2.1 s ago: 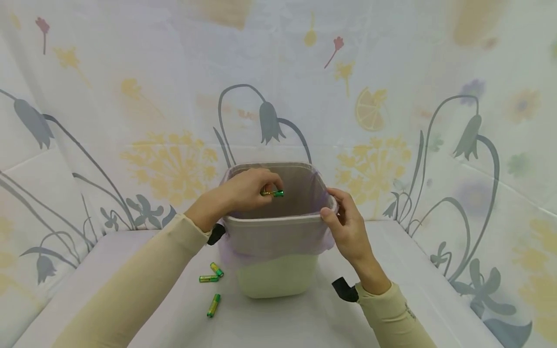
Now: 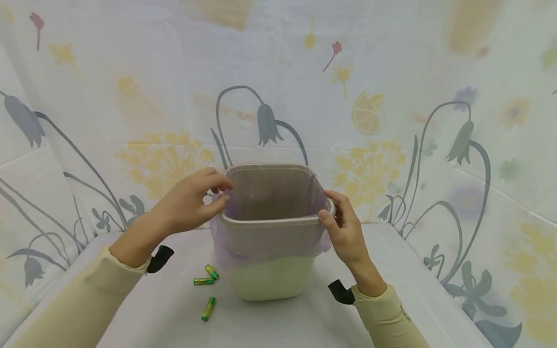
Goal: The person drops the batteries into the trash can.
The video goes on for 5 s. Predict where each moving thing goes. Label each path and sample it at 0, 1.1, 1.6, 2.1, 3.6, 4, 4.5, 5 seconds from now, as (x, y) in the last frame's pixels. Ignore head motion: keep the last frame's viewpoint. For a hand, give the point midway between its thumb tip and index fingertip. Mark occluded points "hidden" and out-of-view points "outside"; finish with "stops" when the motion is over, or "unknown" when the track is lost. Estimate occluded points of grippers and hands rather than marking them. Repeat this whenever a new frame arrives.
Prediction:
green and yellow battery: (204, 281) (204, 281) (204, 281) (205, 281) (201, 284) (201, 285) (196, 284) (188, 251)
left hand: (233, 196) (211, 252) (212, 271) (212, 280) (206, 283) (206, 283) (200, 284) (193, 251)

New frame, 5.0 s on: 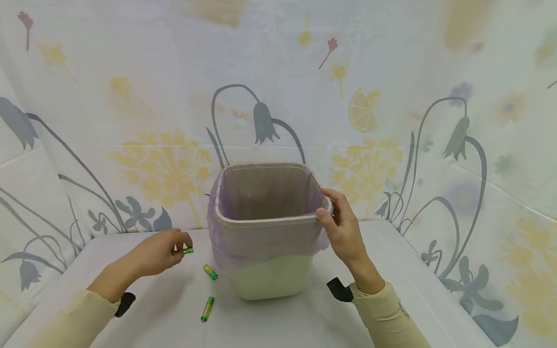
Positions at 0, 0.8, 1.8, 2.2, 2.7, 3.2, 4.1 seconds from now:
green and yellow battery: (185, 251) (212, 177) (272, 193) (272, 196) (272, 197) hidden hidden
left hand: (191, 251) (216, 178) (275, 194) (275, 197) (276, 199) (276, 197) (253, 192)

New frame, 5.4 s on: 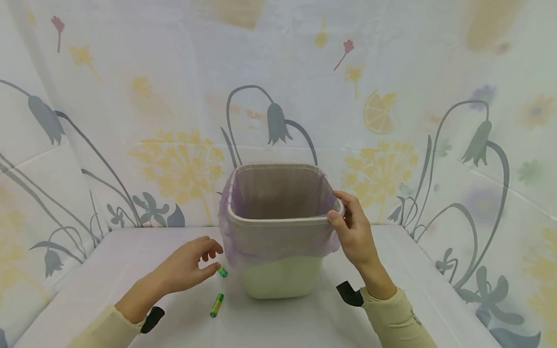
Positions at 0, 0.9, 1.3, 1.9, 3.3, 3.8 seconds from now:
green and yellow battery: (217, 304) (217, 304) (218, 304) (216, 302) (205, 291) (196, 244)
left hand: (224, 259) (226, 299) (227, 304) (220, 301) (211, 290) (200, 244)

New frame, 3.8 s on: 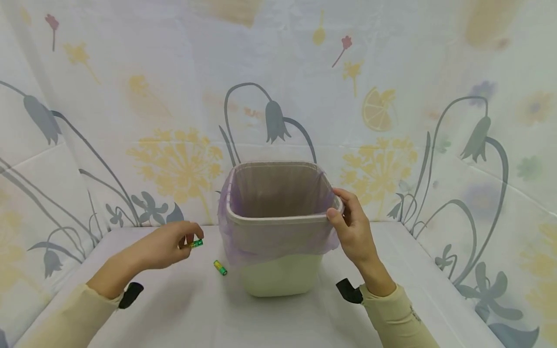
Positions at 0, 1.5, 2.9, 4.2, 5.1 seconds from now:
green and yellow battery: (195, 244) (280, 192) hidden hidden hidden
left hand: (199, 243) (283, 192) (286, 195) (235, 194) (219, 227)

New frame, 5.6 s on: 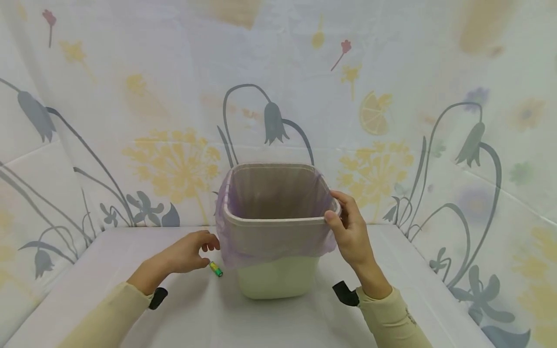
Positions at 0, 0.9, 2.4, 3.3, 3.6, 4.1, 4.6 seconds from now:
green and yellow battery: (216, 270) (216, 269) (206, 273) (197, 207) (215, 175) (265, 177) (277, 193)
left hand: (216, 254) (220, 268) (211, 273) (202, 207) (220, 177) (266, 178) (278, 193)

